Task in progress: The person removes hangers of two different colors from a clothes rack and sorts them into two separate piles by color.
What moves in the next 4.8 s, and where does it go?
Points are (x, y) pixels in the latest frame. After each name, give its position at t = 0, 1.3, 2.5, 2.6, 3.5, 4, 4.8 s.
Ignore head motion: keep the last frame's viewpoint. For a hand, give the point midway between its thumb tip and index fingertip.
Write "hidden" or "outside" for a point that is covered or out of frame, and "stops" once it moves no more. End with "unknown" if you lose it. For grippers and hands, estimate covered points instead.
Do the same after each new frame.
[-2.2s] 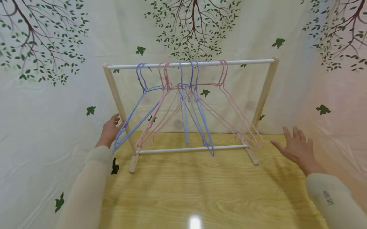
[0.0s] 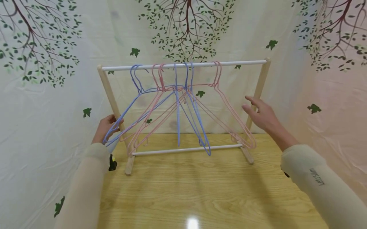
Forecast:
pink hanger: (222, 111) (223, 109) (243, 107) (244, 108) (262, 114) (276, 119) (313, 125)
right hand: (245, 100) (233, 106) (259, 115) (261, 118) (279, 133) (294, 140) (328, 151)

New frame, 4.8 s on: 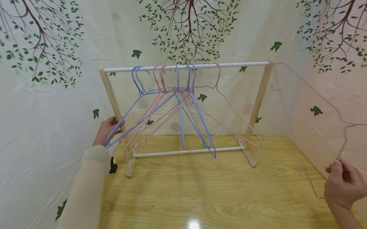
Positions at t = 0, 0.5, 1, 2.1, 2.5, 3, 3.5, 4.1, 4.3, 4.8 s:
pink hanger: (321, 130) (307, 135) (292, 152) (288, 169) stops
right hand: (337, 158) (325, 158) (307, 165) (303, 166) (306, 163) (292, 143) (265, 112) (237, 107) (235, 110) (240, 110)

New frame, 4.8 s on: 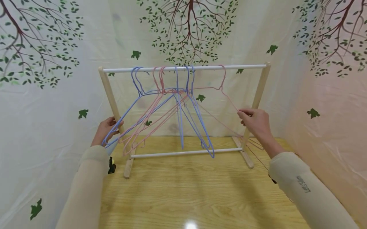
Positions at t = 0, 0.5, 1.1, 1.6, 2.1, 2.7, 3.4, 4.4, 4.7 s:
pink hanger: (224, 111) (229, 110) (232, 108) (238, 113) (251, 122) (268, 126) (295, 129) (305, 139) (293, 148)
right hand: (238, 112) (245, 113) (251, 118) (258, 128) (271, 138) (290, 147) (314, 157) (324, 165) (312, 167)

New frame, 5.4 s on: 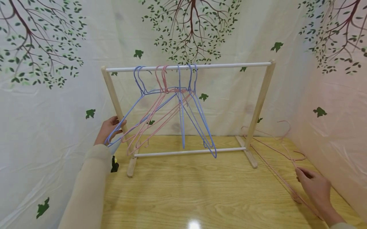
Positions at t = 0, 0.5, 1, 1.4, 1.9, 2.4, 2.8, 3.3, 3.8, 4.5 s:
pink hanger: (281, 156) (283, 162) (288, 168) stops
thin blue hanger: (198, 115) (198, 115) (198, 115) (198, 115) (198, 115) (198, 115) (198, 115) (199, 114) (202, 113) (214, 110)
right hand: (296, 169) (301, 167) (300, 163) (285, 152) (260, 126) (225, 106) (202, 103) (198, 106) (204, 105) (220, 103)

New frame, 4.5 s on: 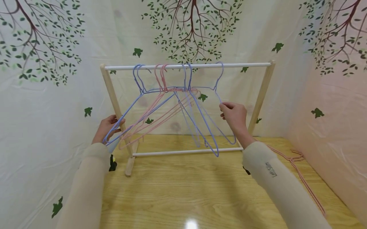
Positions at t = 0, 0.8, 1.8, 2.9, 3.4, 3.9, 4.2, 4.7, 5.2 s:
thin blue hanger: (213, 110) (230, 107) (241, 120) (247, 156) (239, 171) (238, 174) (236, 177) (236, 184) (233, 182)
right hand: (220, 104) (240, 105) (255, 123) (259, 159) (256, 175) (253, 174) (251, 176) (251, 177) (249, 165)

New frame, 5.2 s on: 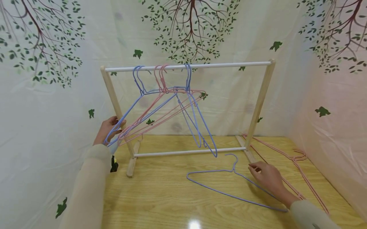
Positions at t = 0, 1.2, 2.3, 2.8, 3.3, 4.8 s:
blue hanger with small hooks: (196, 117) (196, 117) (204, 113) (216, 111) (226, 109) (214, 107)
right hand: (249, 167) (205, 104) (205, 101) (221, 101) (233, 100) (222, 100)

